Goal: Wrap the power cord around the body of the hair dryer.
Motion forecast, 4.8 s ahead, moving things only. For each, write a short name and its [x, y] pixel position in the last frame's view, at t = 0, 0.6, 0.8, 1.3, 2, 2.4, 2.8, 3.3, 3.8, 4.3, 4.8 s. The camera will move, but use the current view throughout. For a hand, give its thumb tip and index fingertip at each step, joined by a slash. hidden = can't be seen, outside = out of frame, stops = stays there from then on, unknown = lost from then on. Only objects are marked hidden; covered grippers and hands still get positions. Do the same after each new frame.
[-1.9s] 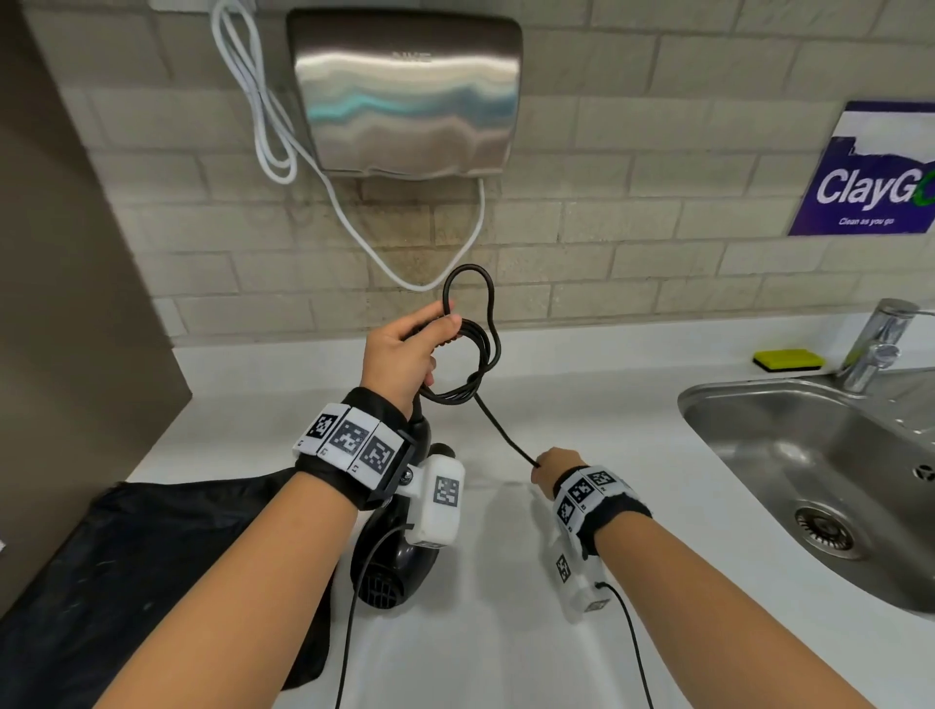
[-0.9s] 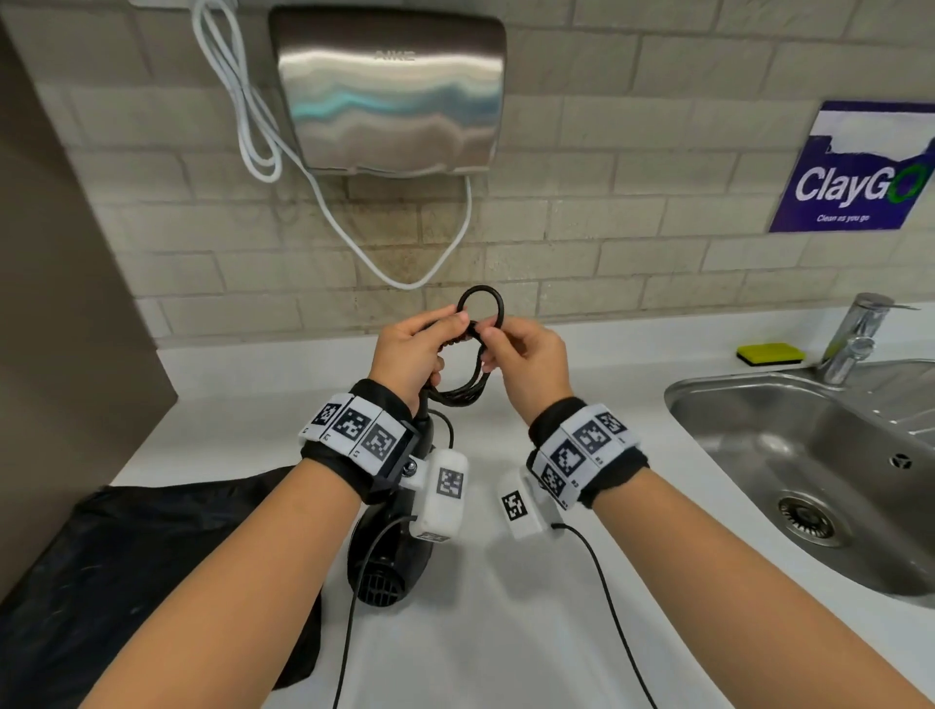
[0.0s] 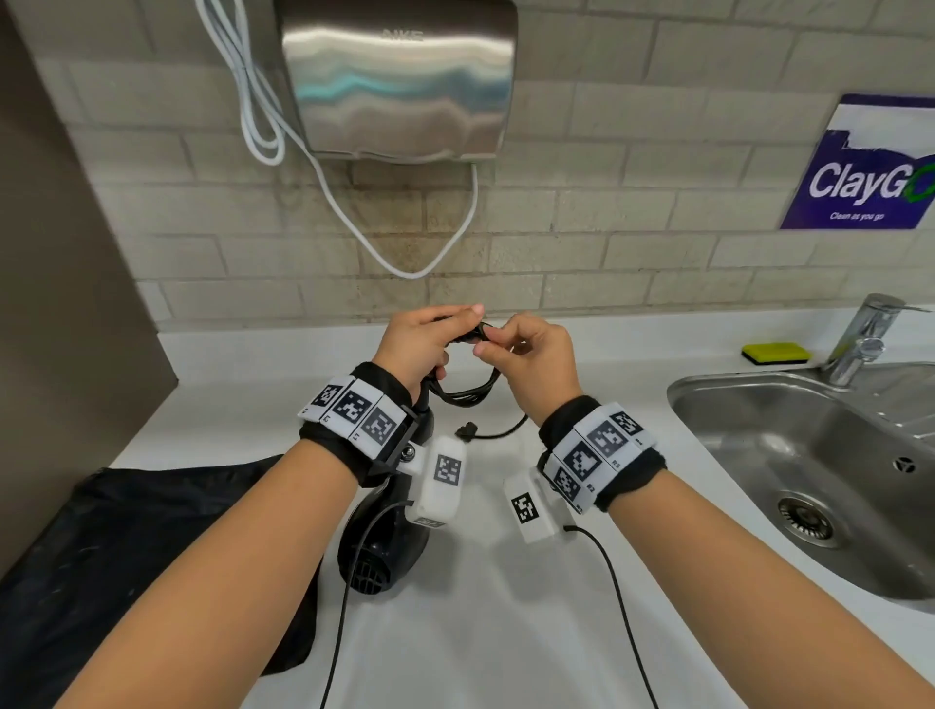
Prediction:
black power cord: [465, 367] [455, 365] [451, 360] [459, 360] [469, 352] [459, 348] [474, 366] [465, 350] [462, 355] [465, 359] [473, 370]
left hand: [482, 305]/[482, 308] [463, 320]/[469, 318] [471, 328]/[473, 319] [488, 332]/[494, 323] [480, 318]/[486, 307] [469, 305]/[471, 305] [495, 326]/[502, 329] [459, 303]/[469, 313] [467, 310]/[477, 306] [469, 307]/[479, 310] [489, 311]/[498, 316]
right hand: [473, 344]/[492, 346] [495, 346]/[495, 369] [509, 324]/[501, 334] [494, 306]/[488, 316] [533, 462]/[519, 474] [525, 370]/[521, 372] [512, 350]/[513, 334] [523, 396]/[516, 408] [549, 415]/[535, 419] [493, 314]/[490, 313] [487, 355]/[503, 332]

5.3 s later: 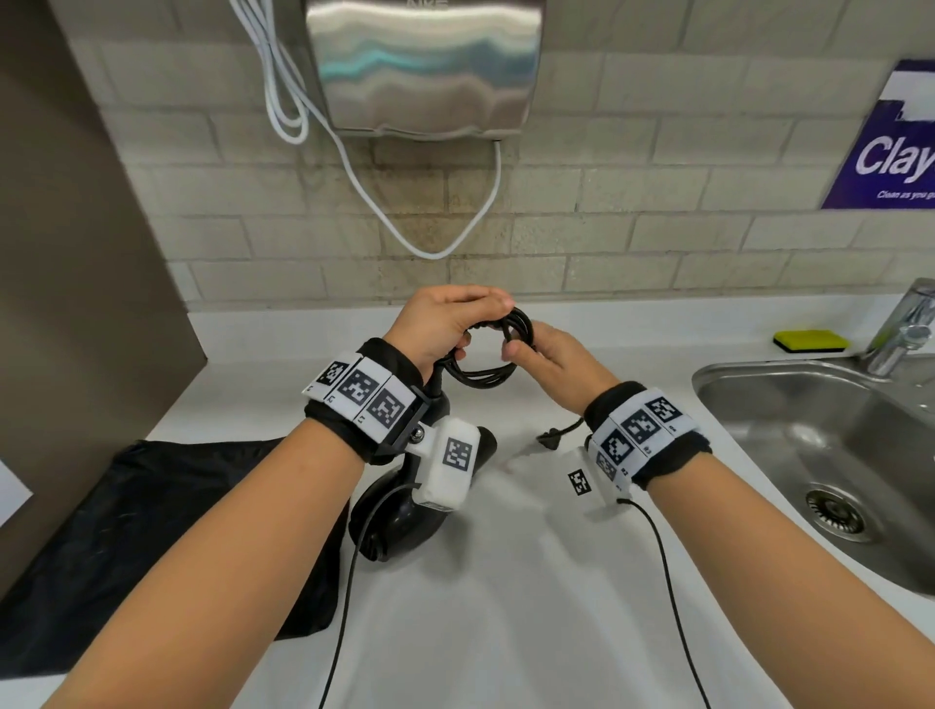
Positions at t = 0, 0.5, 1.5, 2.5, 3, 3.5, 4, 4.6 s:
black power cord: [488, 346] [494, 343] [468, 318] [500, 344] stops
left hand: [508, 300]/[511, 298] [517, 313]/[521, 301] [477, 289]/[485, 284] [521, 296]/[529, 297] [520, 297]/[528, 302] [519, 295]/[529, 286] [532, 296]/[531, 293] [536, 304]/[532, 297]
right hand: [498, 343]/[500, 353] [551, 289]/[545, 313] [559, 418]/[556, 426] [514, 329]/[516, 296] [562, 410]/[550, 425] [543, 286]/[529, 278] [511, 330]/[547, 327] [498, 339]/[518, 291]

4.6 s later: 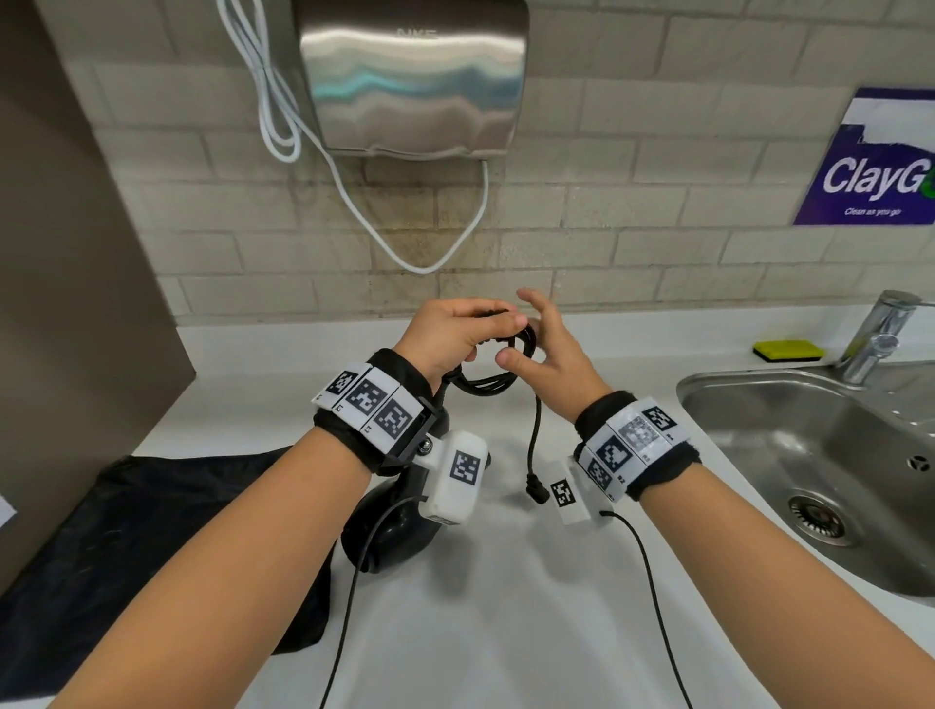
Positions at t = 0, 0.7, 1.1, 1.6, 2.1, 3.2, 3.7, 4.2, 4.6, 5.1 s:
black power cord: [491, 357] [491, 343] [484, 343] [480, 334] [489, 342] [502, 352] [494, 355] [500, 359] [495, 347] [496, 342]
left hand: [523, 316]/[519, 310] [520, 338]/[521, 320] [501, 307]/[509, 307] [495, 296]/[505, 296] [498, 291]/[512, 288] [509, 305]/[527, 302] [512, 302]/[523, 303] [520, 316]/[529, 312] [517, 317]/[514, 308] [521, 321]/[532, 307]
right hand: [487, 351]/[506, 304] [545, 301]/[532, 312] [544, 340]/[537, 348] [547, 372]/[551, 397] [505, 332]/[528, 325] [549, 391]/[530, 396] [512, 318]/[517, 316] [517, 345]/[511, 377] [558, 312]/[547, 324] [547, 302]/[525, 305]

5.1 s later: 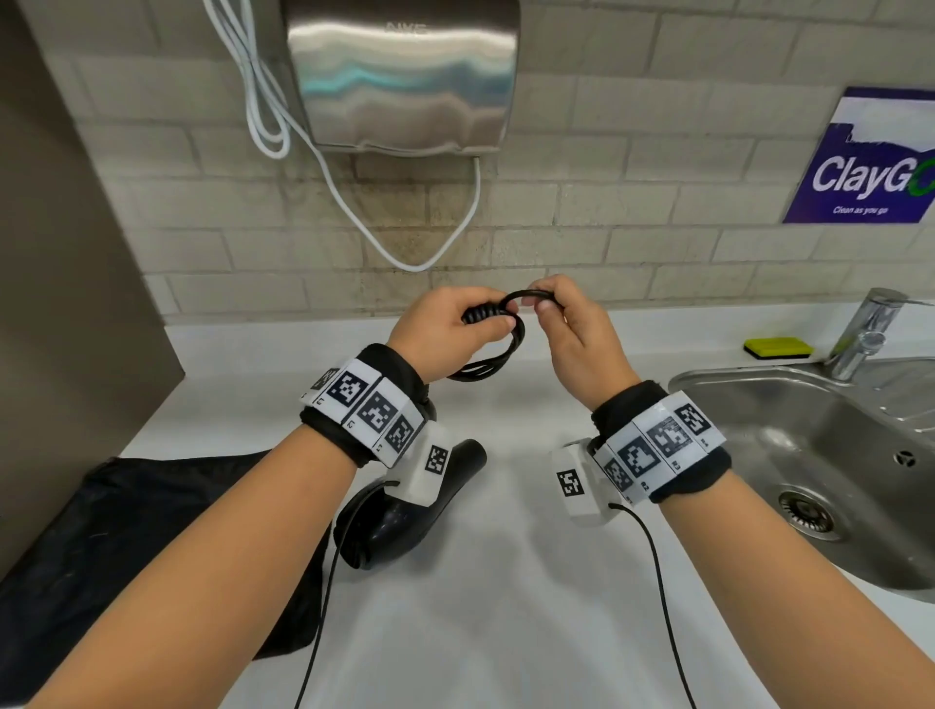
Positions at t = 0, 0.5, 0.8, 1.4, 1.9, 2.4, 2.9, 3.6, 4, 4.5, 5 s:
black power cord: [488, 341] [476, 332] [483, 339] [492, 343] [499, 350] [485, 349] [495, 359] [497, 349] [470, 331] [492, 342] [494, 349]
left hand: [513, 320]/[524, 305] [486, 289]/[494, 283] [498, 291]/[508, 291] [494, 283]/[517, 280] [518, 298]/[530, 298] [512, 304]/[525, 303] [527, 317]/[533, 314] [528, 336]/[543, 316] [487, 292]/[498, 277] [501, 292]/[519, 280] [520, 288]/[526, 297]
right hand: [539, 301]/[517, 303] [555, 342]/[540, 344] [514, 332]/[502, 330] [506, 339]/[504, 337] [548, 336]/[527, 327] [516, 329]/[536, 328] [504, 337]/[495, 377] [545, 302]/[531, 327] [538, 344]/[526, 343] [522, 328]/[519, 285] [521, 337]/[532, 322]

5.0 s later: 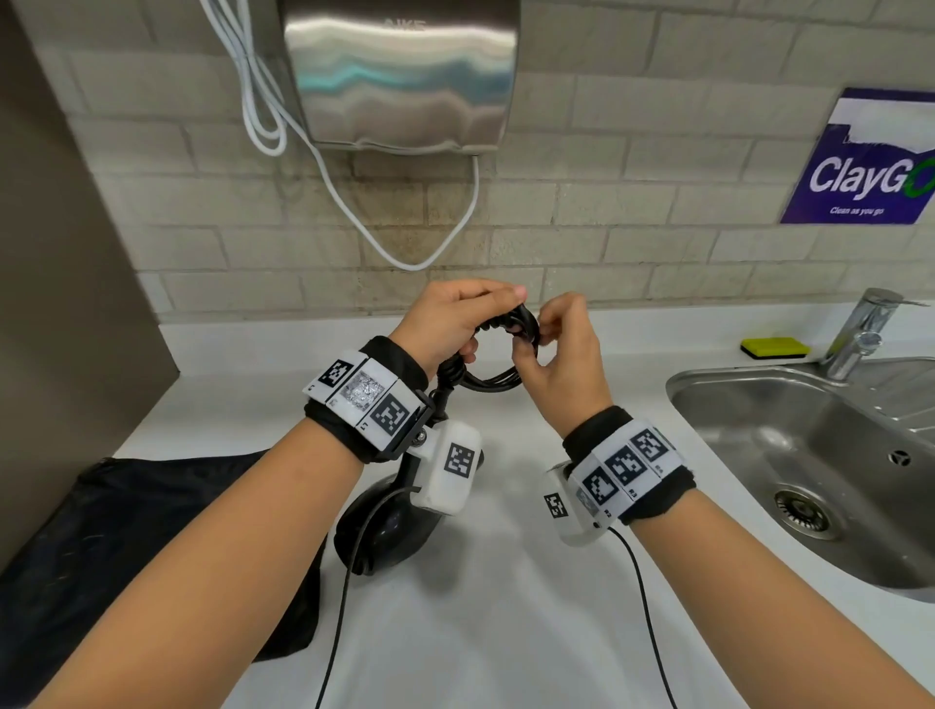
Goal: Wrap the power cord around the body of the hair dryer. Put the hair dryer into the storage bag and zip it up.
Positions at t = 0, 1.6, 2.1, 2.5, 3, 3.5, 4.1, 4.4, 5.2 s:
black hair dryer: [390, 526] [396, 538] [390, 566] [458, 504] [477, 477] [480, 457] [486, 458] [491, 459] [468, 439]
black power cord: [494, 349] [531, 381] [532, 407] [518, 409] [449, 453] [456, 547] [464, 529] [437, 551] [378, 564]
left hand: [521, 287]/[526, 297] [550, 321]/[553, 340] [520, 343]/[533, 365] [499, 341]/[519, 362] [433, 386]/[447, 402] [473, 560]/[466, 549] [462, 569]/[432, 544] [444, 581]/[426, 545] [280, 522]/[267, 492]
right hand: [521, 337]/[532, 322] [508, 460]/[497, 418] unknown

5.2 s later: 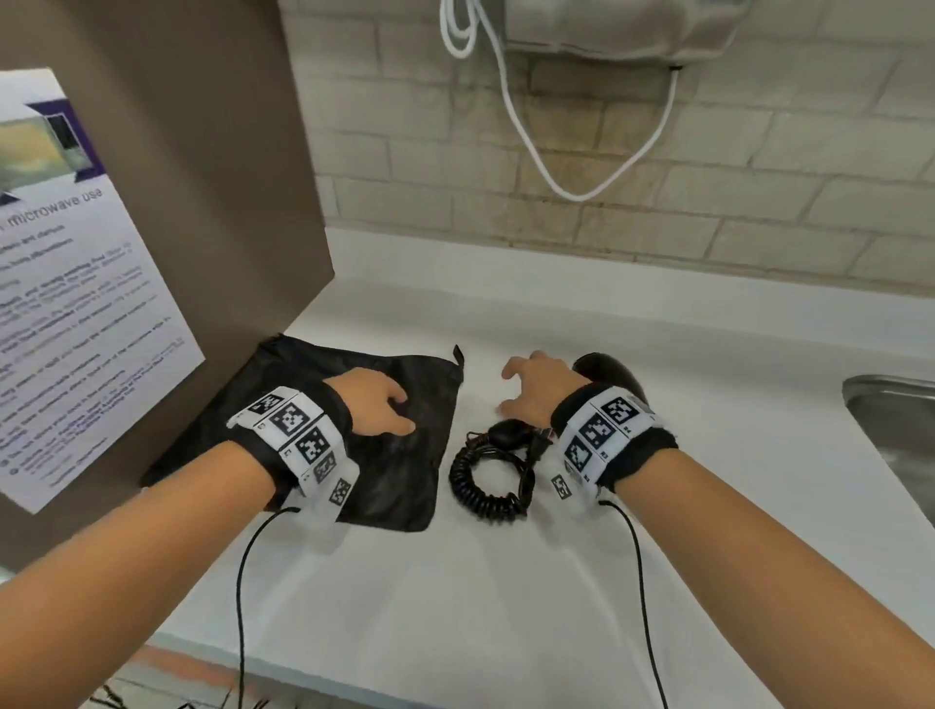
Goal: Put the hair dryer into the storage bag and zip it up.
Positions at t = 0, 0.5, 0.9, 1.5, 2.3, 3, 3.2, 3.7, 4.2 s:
black storage bag: [358, 446] [330, 425] [333, 416] [337, 365] [326, 351] [339, 342] [350, 352] [354, 368] [361, 361]
left hand: [417, 420]/[405, 392] [325, 393]/[341, 336] [342, 354]/[355, 339] [368, 308]/[394, 302] [343, 317]/[338, 296] [347, 356]/[341, 338] [337, 345]/[338, 325] [338, 356]/[368, 357] [364, 396]/[331, 344]
right hand: [499, 403]/[504, 372] [422, 391]/[426, 350] [440, 349]/[425, 346] [468, 320]/[473, 334] [464, 330]/[452, 342] [490, 345]/[461, 351] [462, 366]/[454, 349] [470, 388]/[443, 352] [465, 370]/[467, 358]

